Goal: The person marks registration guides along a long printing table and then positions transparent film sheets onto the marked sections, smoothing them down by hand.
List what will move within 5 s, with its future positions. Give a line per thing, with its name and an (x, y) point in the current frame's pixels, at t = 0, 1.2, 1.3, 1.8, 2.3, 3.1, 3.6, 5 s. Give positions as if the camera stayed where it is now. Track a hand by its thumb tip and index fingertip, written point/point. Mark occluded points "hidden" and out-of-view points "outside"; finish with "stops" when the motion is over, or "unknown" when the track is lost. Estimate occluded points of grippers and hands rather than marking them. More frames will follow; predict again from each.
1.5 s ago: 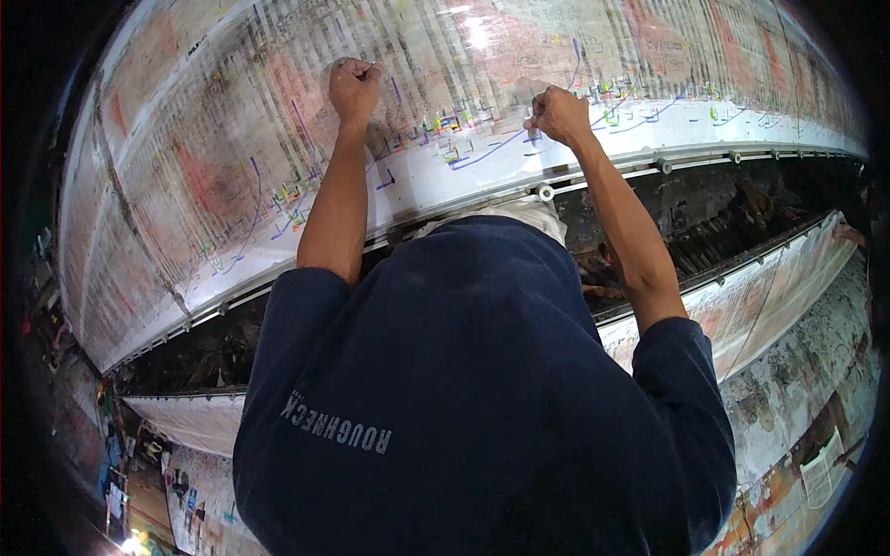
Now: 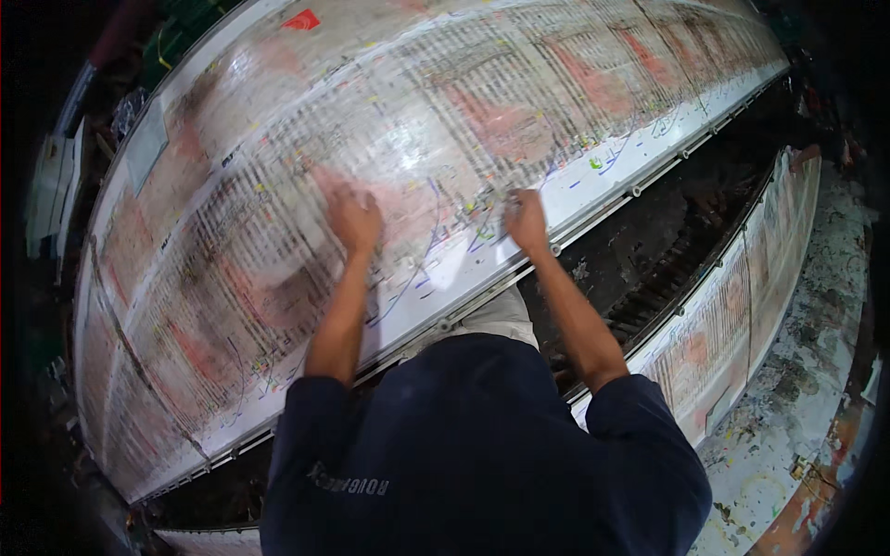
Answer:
transparent film sheet: (424, 174) (486, 141) (459, 146) (443, 161) (445, 168) (441, 165) (427, 161) (427, 161)
left hand: (369, 194)/(348, 181) (438, 136)/(431, 146) (400, 145)/(395, 153) (387, 191)/(380, 196) (387, 192)/(379, 197) (401, 189)/(384, 179) (427, 128)/(405, 107) (455, 265)/(441, 256)
right hand: (509, 208)/(512, 192) (539, 182)/(535, 186) (519, 174)/(514, 179) (518, 200)/(522, 192) (517, 201)/(525, 195) (517, 192)/(513, 170) (498, 229)/(492, 188) (470, 213)/(463, 176)

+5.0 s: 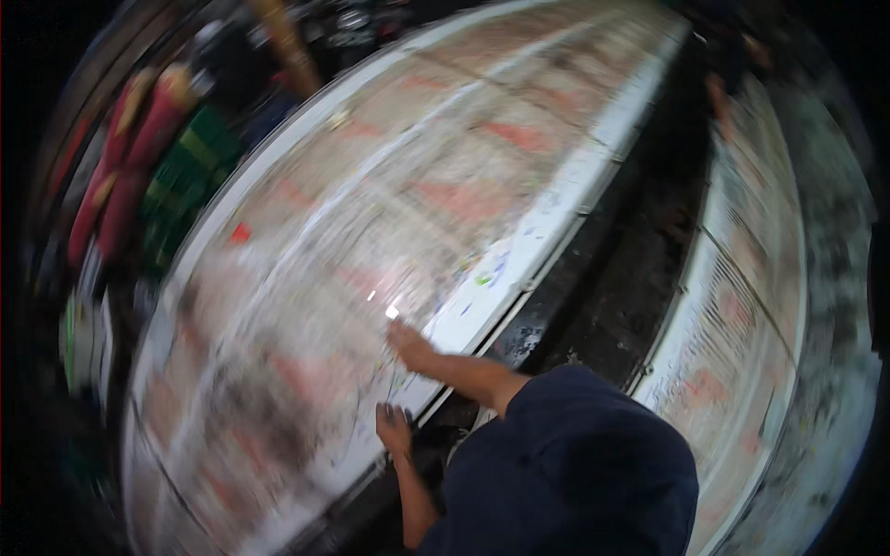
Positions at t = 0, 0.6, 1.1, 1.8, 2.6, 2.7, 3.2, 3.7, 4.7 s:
left hand: (396, 408)/(388, 402) (363, 555)/(361, 551) outside outside outside outside unknown
right hand: (406, 361)/(388, 333) (340, 458)/(322, 450) outside outside unknown

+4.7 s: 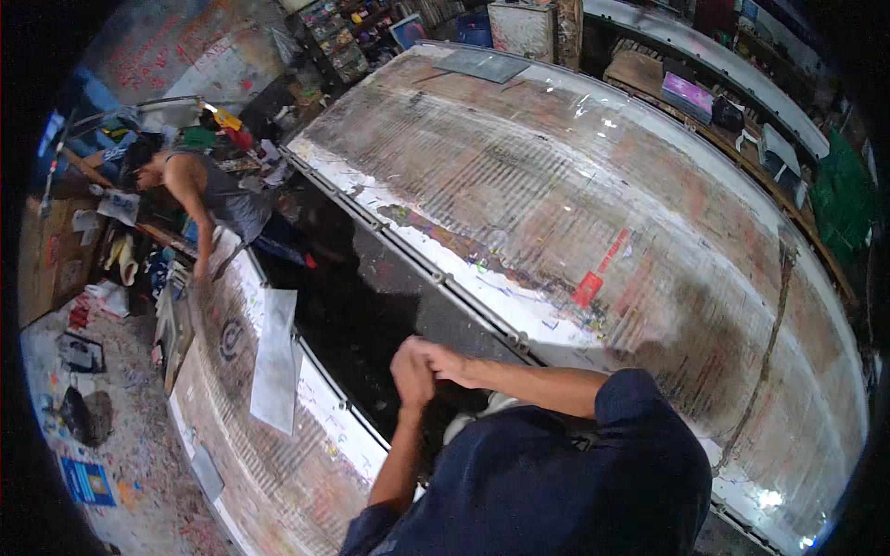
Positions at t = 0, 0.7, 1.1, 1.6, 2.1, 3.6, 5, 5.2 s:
stack of grey translucent film sheets: (481, 65) (481, 65) (481, 65) (478, 67) (479, 68) (527, 163) hidden hidden
left hand: (417, 349)/(420, 341) (336, 211)/(336, 226) (334, 216)/(326, 229) (338, 209)/(328, 220) (346, 203)/(334, 213) (479, 150)/(510, 137) outside unknown
right hand: (413, 343)/(406, 352) (477, 177)/(477, 176) (502, 118)/(504, 120) (507, 90)/(510, 85) (508, 91)/(511, 86) (598, 69)/(618, 77) unknown

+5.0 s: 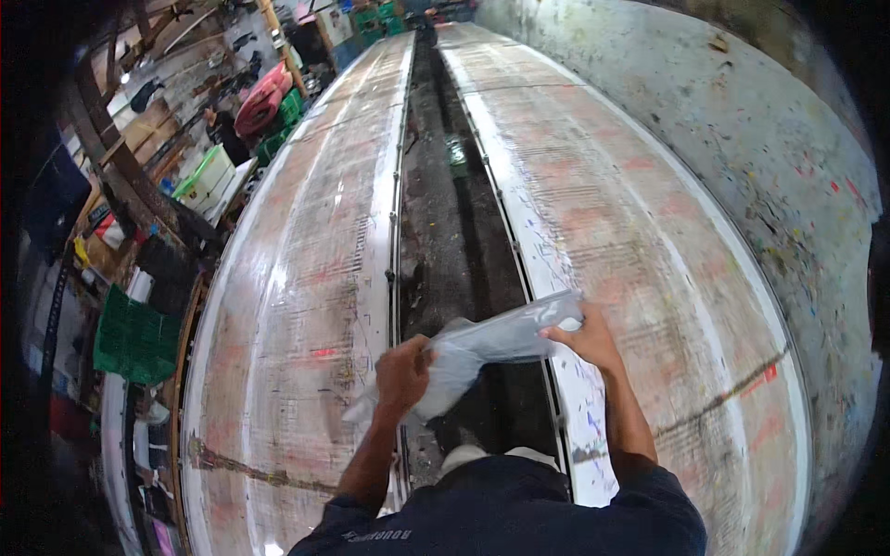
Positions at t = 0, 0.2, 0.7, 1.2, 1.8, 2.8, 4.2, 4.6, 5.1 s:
stack of grey translucent film sheets: (470, 347) (442, 244) (450, 117) (440, 71) (426, 69) (424, 58) (411, 42) (403, 45) (404, 63)
left hand: (432, 356)/(424, 352) (407, 273)/(400, 274) (436, 174)/(432, 177) (429, 123)/(438, 140) (426, 82)/(427, 84) (414, 59)/(415, 59) (403, 45)/(403, 46) (396, 47)/(395, 48) (406, 68)/(405, 70)
right hand: (545, 338)/(550, 319) (503, 245)/(505, 241) (491, 111)/(480, 101) (473, 74)/(466, 68) (441, 76)/(442, 75) (437, 63)/(436, 66) (419, 40)/(420, 40) (409, 41)/(410, 43) (418, 63)/(419, 64)

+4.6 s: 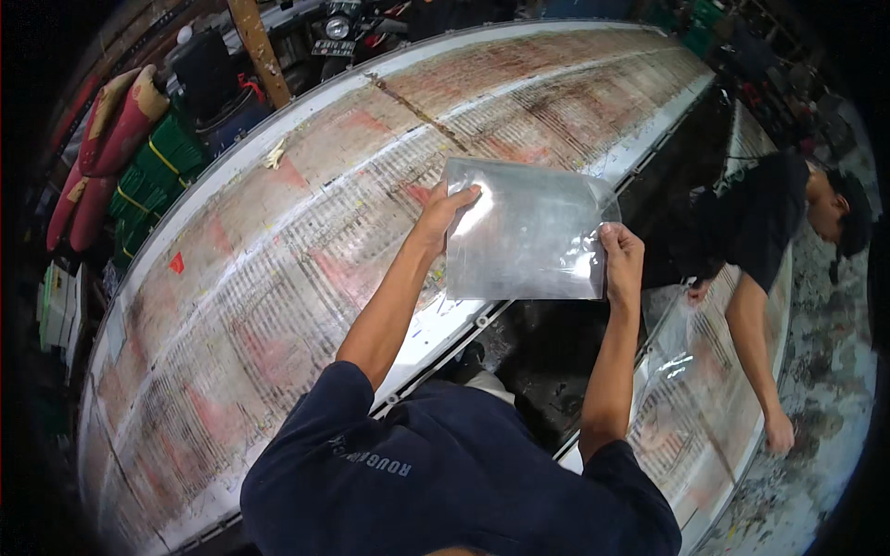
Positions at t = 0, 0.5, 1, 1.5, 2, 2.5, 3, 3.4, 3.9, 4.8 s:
stack of grey translucent film sheets: (528, 232) (500, 252) (503, 250) (500, 246) (508, 246) stops
transparent film sheet: hidden hidden hidden (472, 289) (303, 350) (313, 345) (314, 334) (314, 327) (315, 330) (292, 321)
left hand: (481, 194)/(483, 184) (474, 281)/(469, 278) (477, 288)/(463, 279) (446, 249)/(445, 253) (279, 352)/(279, 356) (299, 373)/(295, 379) (304, 375)/(300, 384) (304, 376)/(299, 386) (305, 375)/(301, 386) (335, 364)/(313, 346)
right hand: (604, 229)/(596, 240) (551, 289)/(551, 293) (569, 265)/(569, 267) (523, 289)/(521, 284) (353, 338)/(353, 338) (372, 335)/(376, 337) (376, 337)/(384, 331) (376, 339)/(380, 334) (379, 338)/(384, 334) (309, 324)/(291, 311)

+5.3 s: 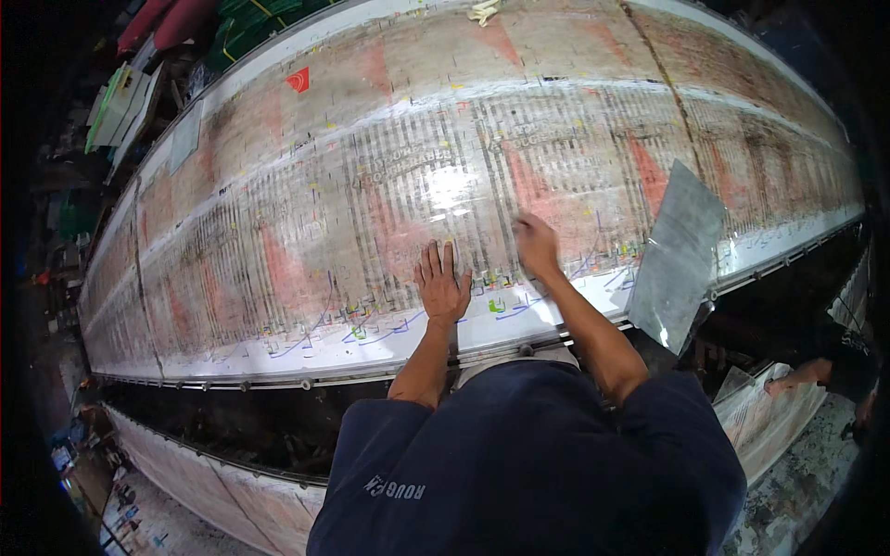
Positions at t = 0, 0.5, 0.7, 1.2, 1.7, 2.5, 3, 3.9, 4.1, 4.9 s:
stack of grey translucent film sheets: (677, 256) (672, 252) (671, 254) (762, 229) (728, 247) (723, 253) stops
transparent film sheet: hidden hidden hidden hidden hidden (646, 234) (567, 222) stops
left hand: (467, 271)/(449, 243) (575, 271)/(564, 264) (627, 284)/(603, 281) (750, 223)/(745, 198) (694, 253)/(692, 240) (615, 201)/(611, 199) (530, 270)/(521, 275) (536, 274)/(525, 279) stops
right hand: (523, 231)/(520, 219) (682, 317)/(679, 323) (674, 314)/(670, 311) (788, 260)/(791, 243) (722, 297)/(723, 291) (660, 269)/(654, 264) (614, 250)/(617, 247) (617, 253)/(623, 252) stops

